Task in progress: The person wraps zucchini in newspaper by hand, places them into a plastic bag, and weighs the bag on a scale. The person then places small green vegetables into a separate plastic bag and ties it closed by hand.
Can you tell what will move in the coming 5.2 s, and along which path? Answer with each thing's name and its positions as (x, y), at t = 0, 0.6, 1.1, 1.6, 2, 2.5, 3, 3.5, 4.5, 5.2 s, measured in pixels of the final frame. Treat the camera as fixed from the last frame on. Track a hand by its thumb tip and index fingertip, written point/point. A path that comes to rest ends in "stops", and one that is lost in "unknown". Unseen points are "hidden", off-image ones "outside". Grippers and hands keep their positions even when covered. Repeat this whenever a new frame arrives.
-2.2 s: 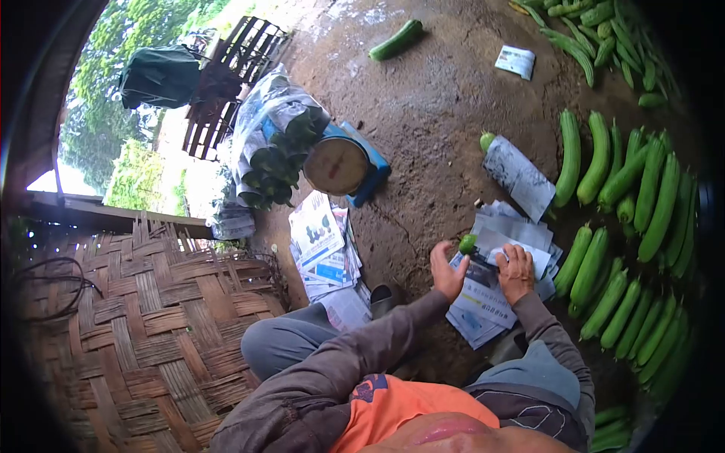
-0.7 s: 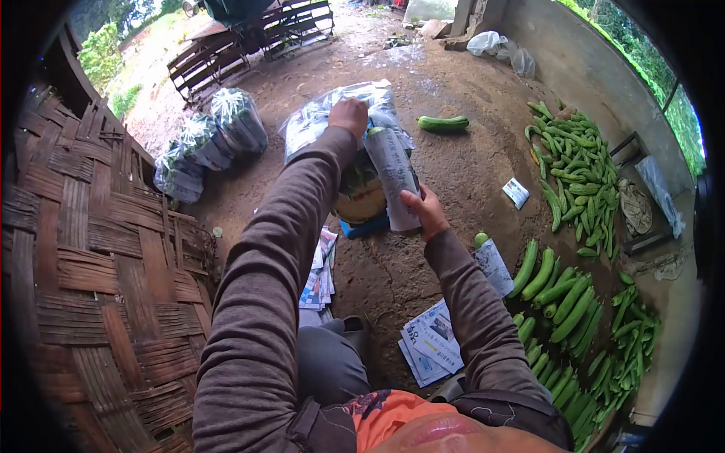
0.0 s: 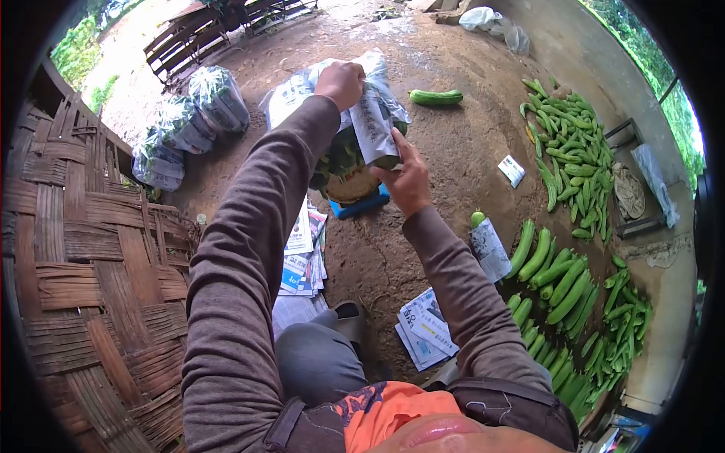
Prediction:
newspaper-wrapped zucchini: (372, 127) (382, 103) (376, 113) (376, 113) (376, 113) (376, 113) (376, 113) (376, 113) (374, 124) (479, 299)
clear plastic bag of wrapped zucchini: (331, 119) (343, 116) (343, 117) (339, 131) (339, 131) (339, 131) (339, 131) (339, 131) (344, 130) (445, 304)
left hand: (358, 80)/(361, 76) (371, 82)/(370, 78) (353, 102)/(351, 87) (510, 319)/(532, 295) (495, 403)/(510, 387) (448, 391)/(457, 369) (448, 378)/(457, 353) (433, 312)/(438, 288) (313, 111)/(321, 96) (452, 308)/(455, 304)
right hand: (372, 171)/(396, 128) (375, 127)/(397, 100) (452, 283)/(450, 258) (486, 370)/(489, 344) (512, 366)/(517, 340) (511, 391)/(513, 362) (508, 408)/(511, 379) (502, 420)/(502, 393) (370, 180)/(361, 178) (420, 317)/(419, 304)

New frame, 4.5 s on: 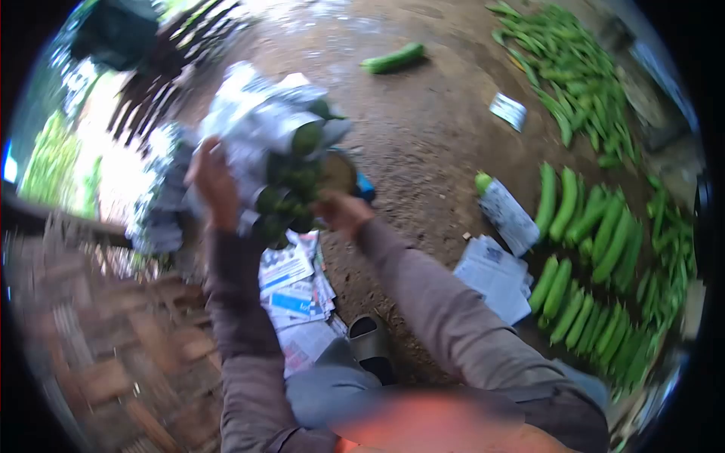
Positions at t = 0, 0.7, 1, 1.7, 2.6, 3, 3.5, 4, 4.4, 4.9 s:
newspaper-wrapped zucchini: (293, 134) (469, 336) (507, 371) (468, 347) (478, 384) (488, 415) hidden hidden hidden hidden
clear plastic bag of wrapped zucchini: (270, 153) (429, 341) (483, 388) (468, 367) (474, 398) (480, 423) (474, 427) (477, 429) (477, 439) (472, 419)
left hand: (216, 157)/(215, 138) (385, 400)/(391, 391) (474, 389)/(472, 385) (445, 338)/(444, 336) (465, 385)/(455, 396) (486, 415)/(471, 428) (473, 420)/(461, 434) (441, 410)/(426, 422) (502, 406)/(489, 411) (475, 451)/(515, 421)
right hand: (329, 191)/(321, 190) (422, 339)/(421, 321) (491, 380)/(494, 367) (502, 360)/(499, 355) (514, 371)/(514, 371) (507, 392)/(506, 390) (495, 400)/(497, 396) (531, 408)/(536, 400) (472, 436)/(484, 423) (477, 410)/(474, 405)

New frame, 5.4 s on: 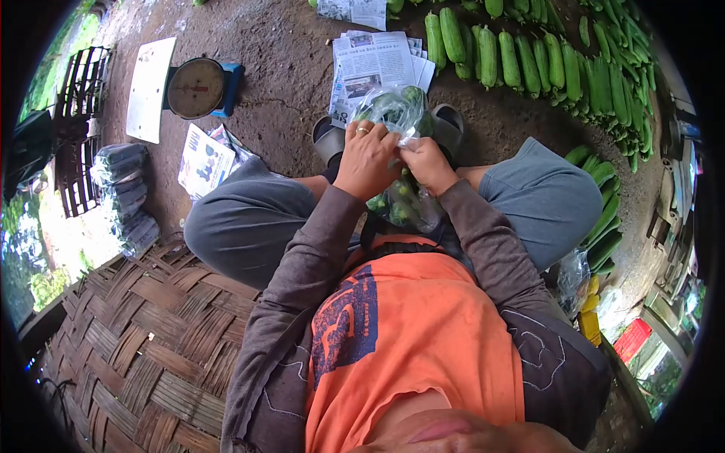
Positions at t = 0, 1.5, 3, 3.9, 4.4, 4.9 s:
left hand: (401, 164)/(396, 144) (427, 168)/(423, 131) (445, 177)/(419, 119) (430, 140)/(423, 120) (444, 155)/(415, 110) (441, 163)/(419, 111)
right hand: (396, 150)/(393, 155) (430, 126)/(425, 120) (424, 133)/(413, 118) (421, 145)/(420, 124) (430, 139)/(429, 123) (423, 146)/(420, 137)

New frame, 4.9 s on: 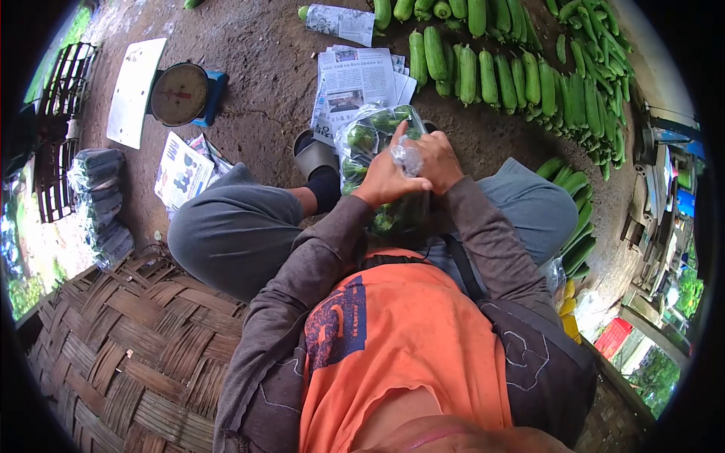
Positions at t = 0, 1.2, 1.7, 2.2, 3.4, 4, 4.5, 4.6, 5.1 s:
left hand: (427, 176)/(406, 126) (402, 134)/(408, 146) (400, 122)/(406, 140) (411, 147)/(409, 155) (391, 163)/(390, 163) (374, 168)/(380, 178) (392, 169)/(386, 190) (401, 186)/(387, 199) (382, 199)/(369, 218)
right hand: (408, 160)/(405, 151) (408, 160)/(403, 151) (409, 150)/(402, 146) (412, 151)/(408, 154) (401, 127)/(403, 131) (402, 129)/(400, 136) (376, 126)/(387, 133) (377, 121)/(388, 129) (384, 118)/(396, 128)

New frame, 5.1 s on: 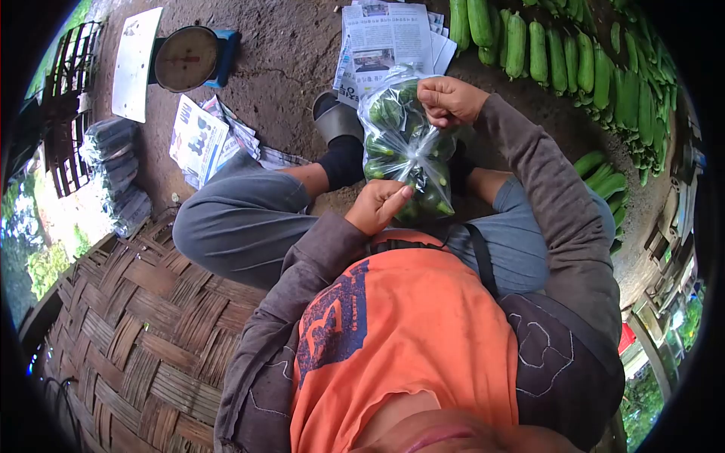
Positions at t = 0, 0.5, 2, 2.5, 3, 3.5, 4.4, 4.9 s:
clear plastic bag of wrapped zucchini: (408, 145) (399, 151) (396, 164) (397, 166) (405, 156) (414, 161) (415, 159) (411, 142)
left hand: (408, 189)/(391, 208) (361, 148)/(359, 176) (420, 140)/(413, 147) (417, 146)/(424, 153) (409, 168)/(415, 162) (406, 150)/(401, 141) (417, 183)/(405, 185) (433, 172)/(415, 147)
right hand: (417, 92)/(430, 104) (431, 103)/(439, 118) (425, 154)/(423, 126) (425, 197)/(425, 212) (426, 159)/(415, 149) (419, 149)/(417, 143) (421, 147)/(416, 143) (463, 105)/(455, 103)

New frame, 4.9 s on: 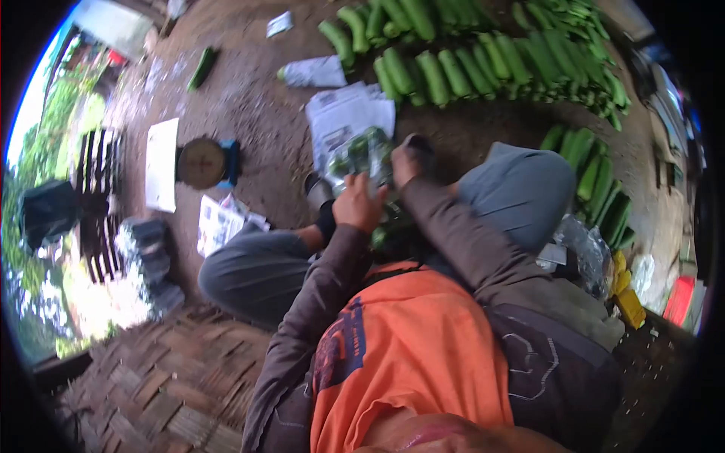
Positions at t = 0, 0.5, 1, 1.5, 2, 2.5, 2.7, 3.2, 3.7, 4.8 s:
clear plastic bag of wrapped zucchini: (368, 181) (359, 185) (331, 192) (174, 248) (171, 278) (180, 287) (173, 285) (166, 279) stops
left hand: (382, 191)/(364, 179) (353, 195)/(339, 196) (305, 193)/(306, 201) (146, 247)/(154, 250) (163, 280)/(161, 286) (167, 285)/(166, 288) (162, 293)/(162, 297) (160, 271)/(152, 289) (159, 275)/(149, 279) (158, 278)/(156, 280)
right hand: (402, 141)/(399, 144) (380, 153)/(379, 161) (358, 153)/(354, 164) (315, 172)/(323, 175) (311, 126)/(318, 128) (312, 89)/(319, 87) (378, 46)/(382, 46) (344, 76)/(352, 69) (307, 106)/(317, 101) (351, 134)/(345, 127)

